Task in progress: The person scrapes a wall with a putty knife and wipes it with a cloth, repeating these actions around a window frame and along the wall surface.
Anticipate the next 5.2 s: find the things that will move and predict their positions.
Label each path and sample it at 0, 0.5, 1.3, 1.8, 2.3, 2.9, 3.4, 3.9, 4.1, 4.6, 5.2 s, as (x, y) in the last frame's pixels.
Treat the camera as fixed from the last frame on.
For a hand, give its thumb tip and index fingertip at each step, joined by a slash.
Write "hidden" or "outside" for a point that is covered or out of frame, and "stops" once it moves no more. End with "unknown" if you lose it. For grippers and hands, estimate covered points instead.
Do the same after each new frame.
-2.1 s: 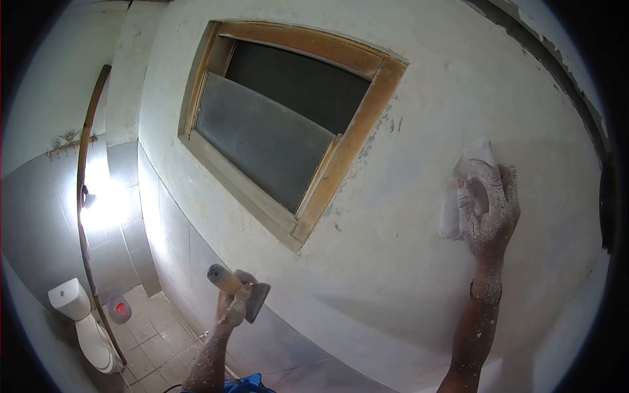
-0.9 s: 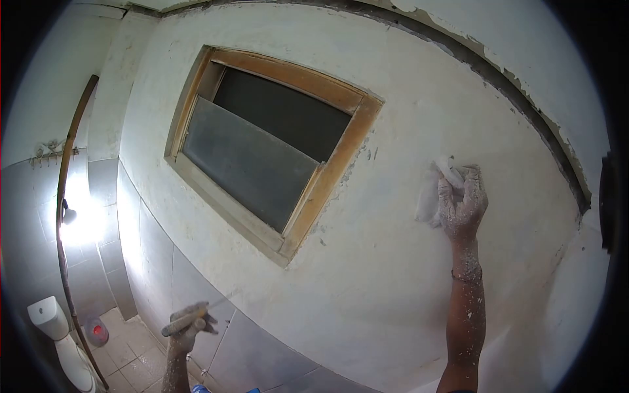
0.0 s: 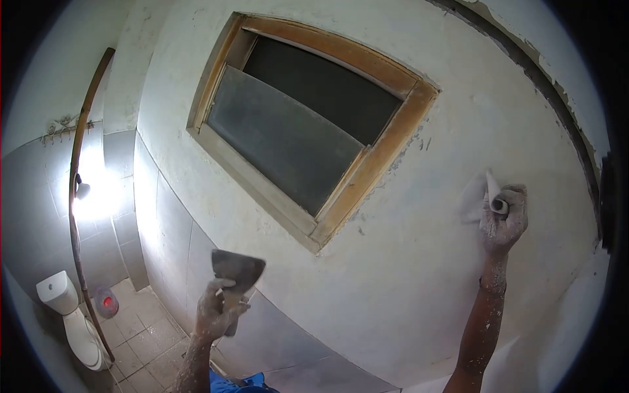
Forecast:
metal putty knife with yellow handle: (237, 278) (273, 251) (322, 270) (314, 267) (313, 267) (313, 267) (308, 270) (295, 275) (264, 253) (246, 214) (232, 232)
dusty folded gray cloth: (484, 198) (490, 185) (394, 182) (381, 190) (345, 249) (445, 115) (451, 118) (388, 164) (331, 231) (316, 226) (307, 266)
left hand: (245, 309)/(236, 277) (269, 254)/(273, 228) (319, 273)/(319, 240) (312, 278)/(318, 244) (303, 278)/(320, 245) (303, 280)/(319, 248) (299, 279)/(318, 246) (290, 273)/(311, 242) (262, 253)/(281, 220) (240, 224)/(255, 199) (245, 234)/(251, 219)
right hand: (486, 194)/(494, 188) (502, 173)/(506, 167) (386, 194)/(385, 163) (383, 211)/(374, 180) (363, 243)/(350, 219) (443, 137)/(431, 112) (432, 165)/(429, 140) (386, 174)/(386, 157) (333, 235)/(336, 222) (314, 228)/(316, 214) (305, 258)/(302, 246)

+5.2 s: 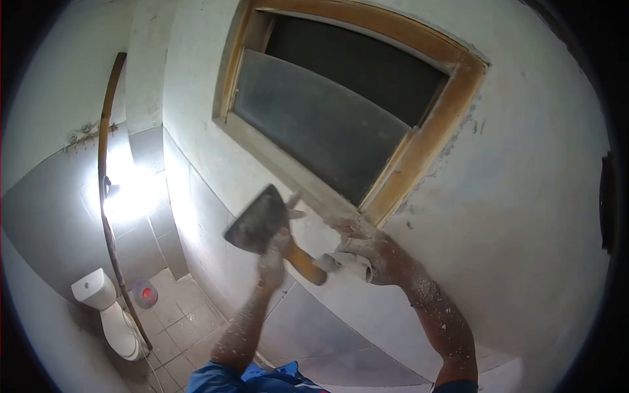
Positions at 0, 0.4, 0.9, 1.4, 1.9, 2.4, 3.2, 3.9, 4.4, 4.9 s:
metal putty knife with yellow handle: (267, 228) (330, 195) (368, 145) (368, 145) (365, 153) (362, 157) (358, 163) (300, 215) (232, 243) (245, 228)
dusty folded gray cloth: (349, 263) (373, 240) (396, 206) (399, 207) (400, 214) (399, 215) (397, 217) (343, 256) (349, 254) (395, 209)
left hand: (282, 231)/(287, 213) (282, 233)/(275, 199) (300, 190)/(286, 169) (350, 247)/(350, 227) (355, 253)/(360, 240) (363, 267)/(357, 231) (373, 267)/(370, 238) (320, 244)/(334, 230) (270, 250)/(274, 243) (279, 228)/(286, 202)
right hand: (346, 255)/(343, 241) (364, 237)/(367, 211) (396, 194)/(402, 173) (398, 196)/(406, 171) (399, 201)/(406, 175) unknown

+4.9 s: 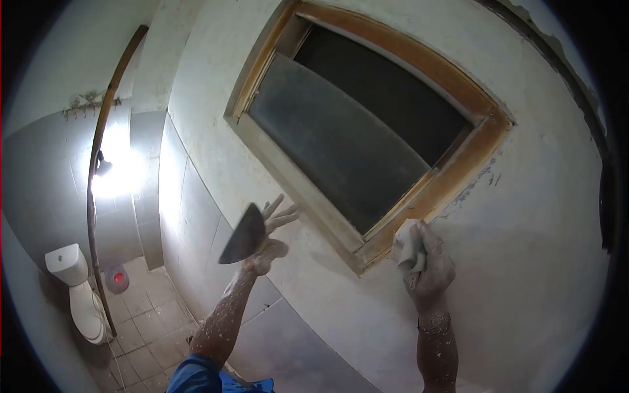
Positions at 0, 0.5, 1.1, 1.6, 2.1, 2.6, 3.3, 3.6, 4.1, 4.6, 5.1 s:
metal putty knife with yellow handle: (247, 240) (281, 227) (277, 218) (280, 228) (280, 234) (289, 235) (299, 229) (301, 230) (300, 226) (309, 239) (314, 240)
dusty folded gray cloth: (409, 246) (256, 109) (256, 134) (337, 235) (297, 155) (294, 159) (268, 130) (264, 127) (265, 130) (301, 164) (294, 164)
left hand: (284, 246)/(293, 219) (295, 241)/(308, 206) (289, 240)/(308, 211) (292, 242)/(309, 209) (285, 240)/(303, 207) (291, 244)/(310, 215) (292, 244)/(309, 211) (292, 244)/(309, 213) (291, 240)/(306, 212) (294, 241)/(310, 217) (297, 241)/(310, 220)
right hand: (406, 251)/(424, 223) (265, 107)/(259, 102) (264, 133)/(260, 133) (335, 232)/(340, 222) (303, 179)/(293, 172) (301, 179)/(289, 172) (276, 150)/(268, 146) (269, 147)/(263, 143) (271, 147)/(265, 143) (307, 190)/(296, 180) (297, 179)/(287, 171)

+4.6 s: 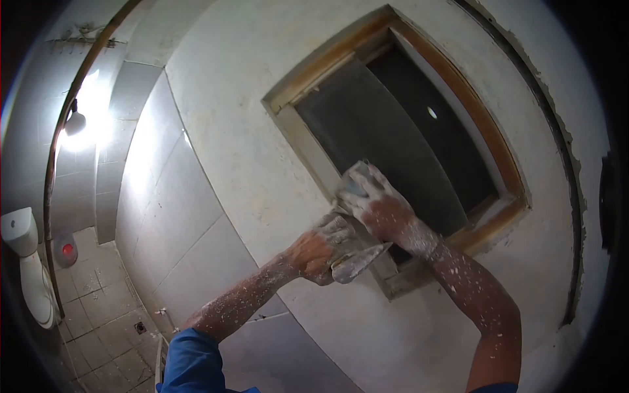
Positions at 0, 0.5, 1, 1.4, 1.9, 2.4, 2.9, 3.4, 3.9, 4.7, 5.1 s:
metal putty knife with yellow handle: (354, 265) (360, 267) (337, 269) (321, 257) (296, 202) (298, 191) (301, 187) (291, 179) (303, 181) (304, 187) (301, 183)
dusty folded gray cloth: (355, 187) (347, 185) (376, 222) (381, 227) (388, 246) (369, 229) (342, 235) (341, 236) (351, 252) (399, 297) (472, 271)
left hand: (336, 265)/(357, 244) (339, 265)/(357, 247) (332, 270)/(360, 246) (331, 258)/(355, 242) (324, 216)/(332, 191) (320, 221)/(335, 203) (323, 217)/(331, 203) (316, 209)/(313, 202) (323, 208)/(325, 200) (326, 215)/(327, 200) (313, 208)/(325, 198)
right hand: (358, 216)/(344, 202) (349, 202)/(336, 190) (368, 247)/(363, 226) (369, 250)/(364, 234) (368, 254)/(364, 242) (355, 255)/(356, 245) (351, 257)/(357, 242) (339, 276)/(344, 257) (337, 274)/(350, 253) (391, 316)/(393, 302) (455, 296)/(461, 278)

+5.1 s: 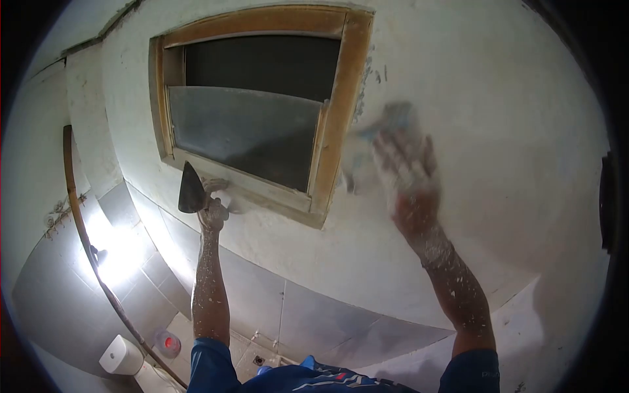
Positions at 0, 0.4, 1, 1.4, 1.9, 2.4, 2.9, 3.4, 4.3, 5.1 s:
metal putty knife with yellow handle: (193, 194) (202, 192) (336, 263) (348, 259) (356, 247) (360, 242) (359, 245) (357, 244) (361, 246) (352, 246)
dusty folded gray cloth: (378, 142) (358, 173) (405, 122) (406, 129) (402, 133) (402, 135) (365, 153) (347, 155) (355, 154) (358, 157)
left hand: (216, 199)/(221, 186) (218, 202)/(222, 187) (342, 282)/(320, 252) (355, 279)/(332, 249) (365, 271)/(336, 239) (370, 267)/(339, 236) (369, 268)/(339, 237) (374, 270)/(342, 242) (366, 267)/(343, 232) (353, 266)/(336, 227)
right hand: (377, 186)/(365, 162) (373, 202)/(364, 181) (427, 147)/(410, 116) (427, 151)/(411, 124) (421, 152)/(408, 129) (421, 154)/(409, 132) (389, 170)/(371, 152) (375, 166)/(357, 151) (383, 161)/(369, 150) (385, 161)/(370, 149)

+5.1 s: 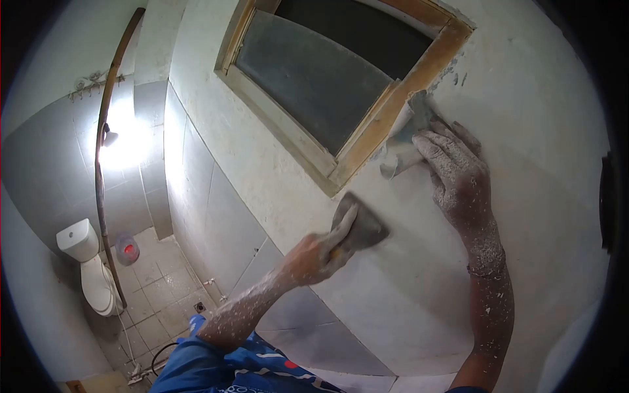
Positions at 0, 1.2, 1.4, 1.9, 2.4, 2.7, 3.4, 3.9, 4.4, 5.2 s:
metal putty knife with yellow handle: (354, 229) (370, 220) (372, 217) (364, 223) (366, 222) (359, 222) (374, 205) (308, 261) (238, 244) hidden
dusty folded gray cloth: (408, 138) (414, 127) (417, 130) (416, 133) (417, 134) (417, 134) (414, 135) (421, 129) (425, 131) (337, 258)
left hand: (345, 250)/(349, 202) (343, 250)/(367, 197) (352, 247)/(373, 191) (339, 252)/(365, 199) (343, 245)/(368, 190) (334, 246)/(363, 194) (346, 238)/(376, 180) (288, 282)/(313, 239) (234, 268)/(239, 226) (272, 185)/(269, 149)
right hand: (431, 155)/(423, 136) (441, 148)/(431, 127) (441, 149)/(430, 130) (441, 153)/(433, 132) (440, 155)/(433, 136) (441, 154)/(434, 135) (439, 157)/(430, 135) (444, 151)/(441, 130) (441, 154)/(441, 134) (336, 278)/(335, 271)

